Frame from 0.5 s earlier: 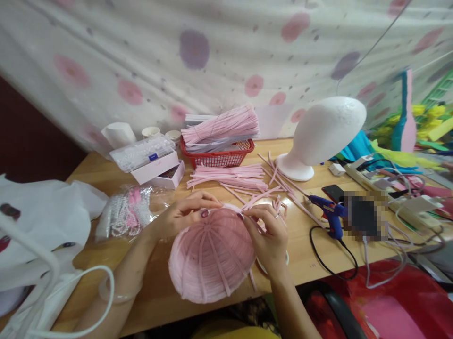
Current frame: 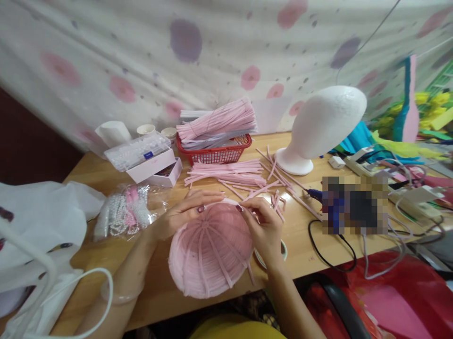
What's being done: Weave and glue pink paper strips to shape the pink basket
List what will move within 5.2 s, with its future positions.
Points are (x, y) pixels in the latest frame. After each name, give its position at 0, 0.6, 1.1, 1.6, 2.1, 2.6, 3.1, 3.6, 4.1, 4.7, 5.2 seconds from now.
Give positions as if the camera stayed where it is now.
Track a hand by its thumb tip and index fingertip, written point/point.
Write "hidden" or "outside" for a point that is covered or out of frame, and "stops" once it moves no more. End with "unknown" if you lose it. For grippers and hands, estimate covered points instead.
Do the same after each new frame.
pink woven basket: (211, 250) (208, 245) (207, 245) (207, 244) (209, 255) (203, 254) (201, 254) (205, 257) (208, 256) stops
long pink strip: (228, 202) (220, 195) (217, 194) (215, 194) (219, 206) (213, 204) (195, 207) (208, 201) (221, 198) (227, 202) (282, 189)
left hand: (200, 211)/(219, 201) (196, 201)/(213, 195) (193, 204)/(211, 192) (193, 203)/(208, 186) (192, 220)/(203, 196) (193, 222)/(203, 200) (166, 216)/(188, 206) (176, 234)/(181, 229) (181, 226)/(180, 222) (178, 230)/(183, 230) (182, 230)/(174, 222)
right hand: (241, 207)/(239, 209) (241, 204)/(238, 204) (240, 205)/(239, 209) (240, 205)/(237, 201) (242, 215)/(245, 215) (238, 214)/(227, 208) (222, 204)/(212, 204) (232, 209)/(227, 208) (236, 211)/(235, 211) (237, 212)/(236, 213) (232, 212)/(237, 213)

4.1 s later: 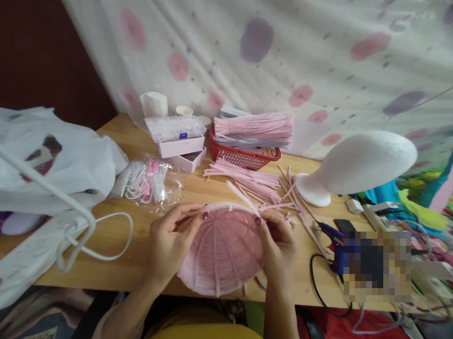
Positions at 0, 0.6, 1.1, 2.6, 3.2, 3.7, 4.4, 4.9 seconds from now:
pink woven basket: (221, 250) (222, 248) (222, 249) (222, 253) (220, 252) (216, 255) (212, 265) (208, 255)
long pink strip: (245, 200) (248, 206) (315, 214) (267, 211) (275, 229) (303, 239) (280, 265) (344, 215)
left hand: (203, 213)/(202, 209) (199, 216)/(204, 217) (200, 217)/(197, 207) (221, 203)/(225, 198) (217, 198)/(222, 203) (224, 202)/(229, 200) (228, 211)/(233, 216) (215, 193)/(215, 198)
right hand: (256, 217)/(255, 218) (256, 219)/(256, 220) (253, 218)/(255, 220) (251, 225)/(245, 212) (249, 227)/(245, 214) (246, 224)/(245, 219) (241, 228)/(242, 224) (275, 210)/(256, 211)

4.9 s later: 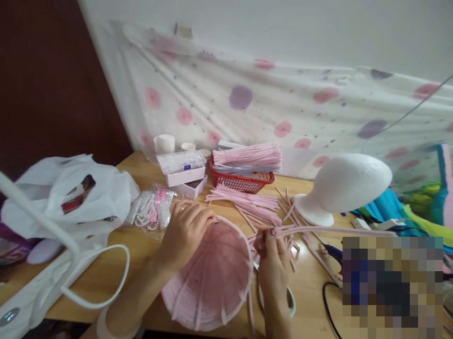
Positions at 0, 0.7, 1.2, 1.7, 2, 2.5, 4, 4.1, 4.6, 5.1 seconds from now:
pink woven basket: (208, 274) (210, 253) (207, 254) (204, 257) (208, 253) (202, 256) (209, 259) stops
long pink strip: (326, 230) (248, 281) (249, 290) (225, 291) (240, 290) (224, 297) (281, 296) (243, 306) (234, 298) (270, 307)
left hand: (212, 215)/(213, 220) (203, 219)/(205, 215) (200, 221)/(203, 223) (194, 216)/(196, 219) (193, 220)/(196, 216) (197, 229)/(209, 227) (201, 227)/(207, 229) (199, 227)/(206, 229) (195, 238)/(202, 239) (191, 237)/(197, 238)
right hand: (267, 230)/(252, 232) (234, 244)/(234, 235) (232, 248)/(229, 238) (227, 248)/(228, 232) (235, 248)/(232, 238) (229, 250)/(222, 241) (251, 242)/(253, 235) (248, 246)/(249, 238) (244, 239)/(241, 237) (242, 238)/(245, 232)

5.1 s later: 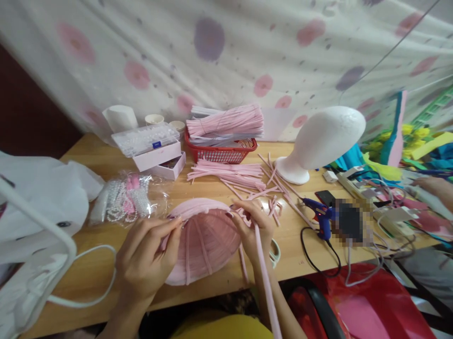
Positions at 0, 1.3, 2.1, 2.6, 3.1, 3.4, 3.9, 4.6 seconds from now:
pink woven basket: (202, 242) (199, 236) (203, 224) (216, 208) (213, 221) (210, 225) (215, 224) (202, 262)
long pink strip: (263, 267) (312, 260) (226, 239) (255, 207) (264, 225) (292, 235) (287, 199) (239, 199)
left hand: (175, 223)/(180, 224) (168, 214)/(168, 209) (183, 188)/(186, 186) unknown
right hand: (231, 212)/(233, 205) (264, 209)/(247, 212) (240, 217)/(247, 231) (247, 221)/(258, 238) (241, 239)/(257, 260) (254, 238)/(265, 257) (278, 218)/(271, 219) (267, 211)/(259, 203)

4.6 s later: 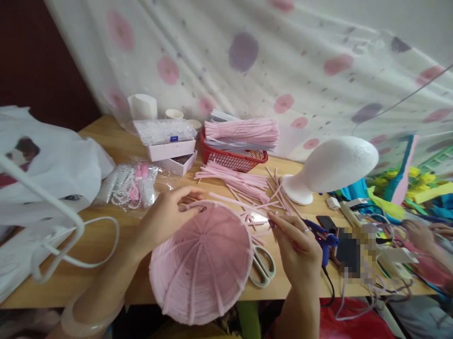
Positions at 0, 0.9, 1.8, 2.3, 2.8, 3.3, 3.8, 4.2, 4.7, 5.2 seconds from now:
pink woven basket: (202, 263) (211, 269) (205, 252) (202, 251) (203, 254) stops
long pink strip: (246, 207) (241, 214) (219, 201) (217, 201) (217, 204) (218, 204) (218, 215) (218, 217) (217, 218) (216, 202)
left hand: (203, 207)/(205, 193) (213, 207)/(217, 209) (198, 203)/(208, 203) (195, 204)/(204, 205) (198, 209)/(203, 211) (200, 213)/(204, 214) (202, 223)/(204, 230) (201, 225)/(200, 236) (194, 224)/(198, 217) (199, 204)/(203, 207)
right hand: (273, 224)/(267, 215) (255, 225)/(252, 212) (238, 205)/(229, 203) (239, 208)/(231, 204) (235, 210)/(230, 209) (234, 215)/(229, 207) (232, 220)/(230, 219) (231, 222)/(232, 221) (232, 225)/(231, 220) (230, 204)/(228, 209)

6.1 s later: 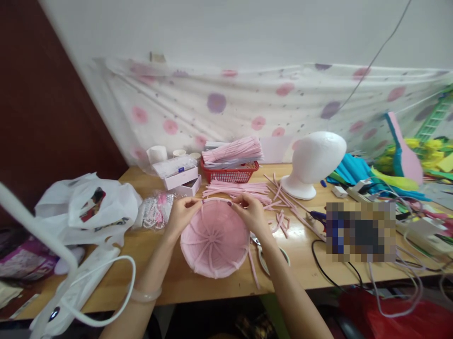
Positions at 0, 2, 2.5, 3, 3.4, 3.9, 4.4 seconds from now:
pink woven basket: (214, 238) (217, 231) stops
long pink strip: (216, 199) (222, 206) stops
blue hot glue gun: (332, 227) (280, 234) (256, 229) stops
left hand: (203, 198)/(201, 197) (199, 219)/(212, 207) stops
right hand: (230, 202)/(233, 206) (260, 233)/(262, 247) (244, 226)/(250, 242) (242, 226)/(250, 241) (240, 227)/(248, 240) (245, 225)/(250, 241) (240, 226)/(248, 243)

